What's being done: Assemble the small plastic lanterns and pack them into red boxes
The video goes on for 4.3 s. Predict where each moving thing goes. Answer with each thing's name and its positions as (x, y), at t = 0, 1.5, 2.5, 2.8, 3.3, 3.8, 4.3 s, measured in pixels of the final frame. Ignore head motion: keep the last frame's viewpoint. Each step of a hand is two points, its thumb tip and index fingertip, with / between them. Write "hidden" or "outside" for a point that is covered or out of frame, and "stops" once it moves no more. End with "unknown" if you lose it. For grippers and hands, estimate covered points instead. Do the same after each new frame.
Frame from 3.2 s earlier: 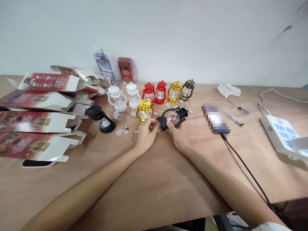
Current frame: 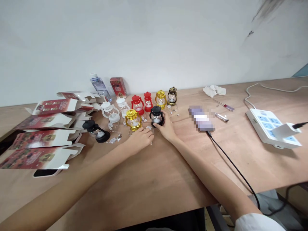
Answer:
black plastic lantern: (156, 117) (152, 118) (147, 118) stops
red lantern box: (118, 87) (118, 87) (118, 87) (117, 88) (108, 61) (145, 136) (146, 137)
left hand: (151, 142)/(149, 141) (144, 137)/(146, 133) (116, 81)/(118, 71) (116, 88)/(116, 82) (112, 73)/(97, 51) (133, 146)/(127, 133) (127, 147)/(127, 140)
right hand: (154, 124)/(159, 110) (152, 125)/(154, 114) (161, 119)/(161, 116) (160, 120)/(162, 116) (163, 119)/(165, 114) (157, 129)/(157, 121) (156, 127)/(155, 122)

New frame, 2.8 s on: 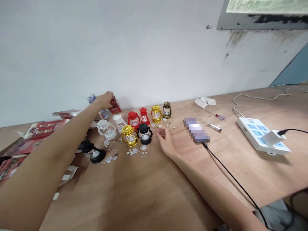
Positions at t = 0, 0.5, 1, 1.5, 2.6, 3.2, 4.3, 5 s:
red lantern box: (114, 105) (107, 84) (140, 154) (139, 155) (141, 158) (137, 162) (138, 160) (127, 183)
bronze plastic lantern: hidden hidden hidden hidden hidden hidden (122, 165) (79, 127)
left hand: (114, 106)/(113, 100) (110, 95)/(96, 77) (131, 166)/(124, 151) (125, 167)/(124, 159) (126, 170)/(126, 172) (119, 166)/(120, 172) (112, 164)/(112, 169) (27, 107)/(37, 124)
right hand: (157, 134)/(158, 130) (160, 134)/(162, 129) (155, 146)/(154, 137) (153, 143)/(152, 138) (154, 143)/(151, 139) (150, 148)/(149, 140) (150, 148)/(148, 142) (142, 172)/(142, 159)

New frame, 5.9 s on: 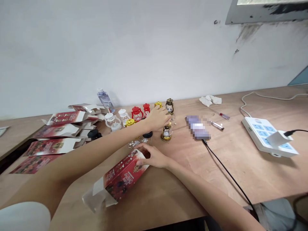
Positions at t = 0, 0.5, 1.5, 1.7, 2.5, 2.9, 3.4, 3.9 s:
red lantern box: (123, 176) (117, 165) (111, 170) (112, 170) (112, 172) (111, 174) (109, 174) (108, 174)
left hand: (170, 120)/(166, 120) (153, 165)/(147, 140) (126, 178)/(123, 158) (124, 178)/(123, 159) (129, 182)/(126, 162) (130, 182)/(126, 163) (130, 180)/(125, 163) (133, 182)/(123, 163)
right hand: (135, 165)/(134, 150) (141, 148)/(135, 145) (130, 178)/(131, 161) (129, 175)/(130, 160) (130, 173)/(127, 166) (130, 172)/(127, 166) (131, 170)/(133, 165) (134, 178)/(131, 176)

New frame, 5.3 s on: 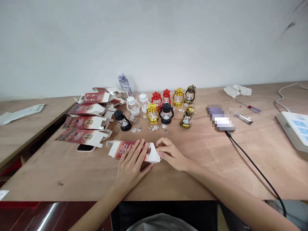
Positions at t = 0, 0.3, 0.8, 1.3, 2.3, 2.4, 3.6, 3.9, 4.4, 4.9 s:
red lantern box: (135, 151) (134, 155) (138, 149) (132, 154) (93, 79) (99, 76) (109, 84) stops
bronze plastic lantern: (187, 117) (187, 117) (187, 117) (187, 117) (187, 117) (187, 117) (167, 134) (162, 138) (152, 131) (154, 137)
left hand: (151, 161)/(149, 143) (146, 168)/(147, 143) (143, 155)/(142, 137) (130, 173)/(137, 144) (91, 88)/(89, 79) (93, 74)/(93, 71) (163, 154)/(164, 136) (160, 151)/(156, 134) (142, 132)/(144, 129) (144, 132)/(149, 134)
right hand: (157, 151)/(156, 158) (158, 159)/(149, 159) (157, 153)/(154, 148) (155, 153)/(159, 153) (160, 144)/(157, 146) (160, 145)/(157, 147) unknown

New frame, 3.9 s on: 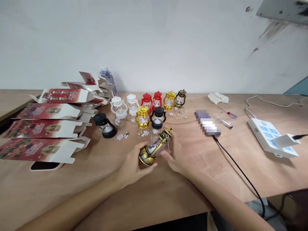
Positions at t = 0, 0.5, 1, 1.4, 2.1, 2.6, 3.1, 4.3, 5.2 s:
bronze plastic lantern: (155, 147) (144, 139) (146, 146) (141, 145) (139, 150) (143, 156) (134, 146) (140, 153) (141, 153)
thin wire lantern handle: (166, 142) (163, 137) (163, 147) (168, 140) (170, 131) (168, 133) stops
left hand: (154, 162)/(149, 143) (132, 141)/(134, 136) (135, 141)/(140, 142) (128, 144)/(132, 140) (147, 152)/(143, 142) (147, 155)/(149, 146) (139, 146)/(138, 137) (145, 153)/(146, 143) (147, 153)/(148, 143)
right hand: (159, 150)/(163, 130) (170, 133)/(167, 139) (164, 140)/(167, 143) (175, 131)/(172, 136) (169, 134)/(169, 133) (150, 158)/(148, 161) (173, 130)/(172, 132) (146, 152)/(143, 152) (150, 152)/(146, 154)

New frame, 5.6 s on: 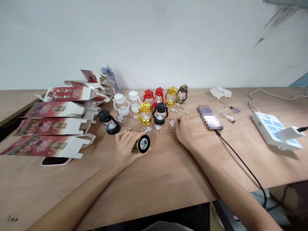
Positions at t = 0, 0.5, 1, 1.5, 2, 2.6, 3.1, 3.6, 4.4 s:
left hand: (148, 145)/(144, 134) (149, 146)/(145, 135) (150, 149)/(149, 138) (150, 149)/(150, 138) (150, 148)/(150, 138) (149, 147)/(145, 135) (148, 146)/(148, 135) (148, 147)/(151, 136) (150, 146)/(148, 136)
right hand: (176, 120)/(175, 123) (162, 133)/(161, 134) (149, 148)/(149, 150) (149, 148)/(149, 150) (151, 147)/(149, 151) (170, 122)/(170, 125) (149, 146)/(146, 147) (150, 150)/(147, 151) (155, 143)/(158, 146)

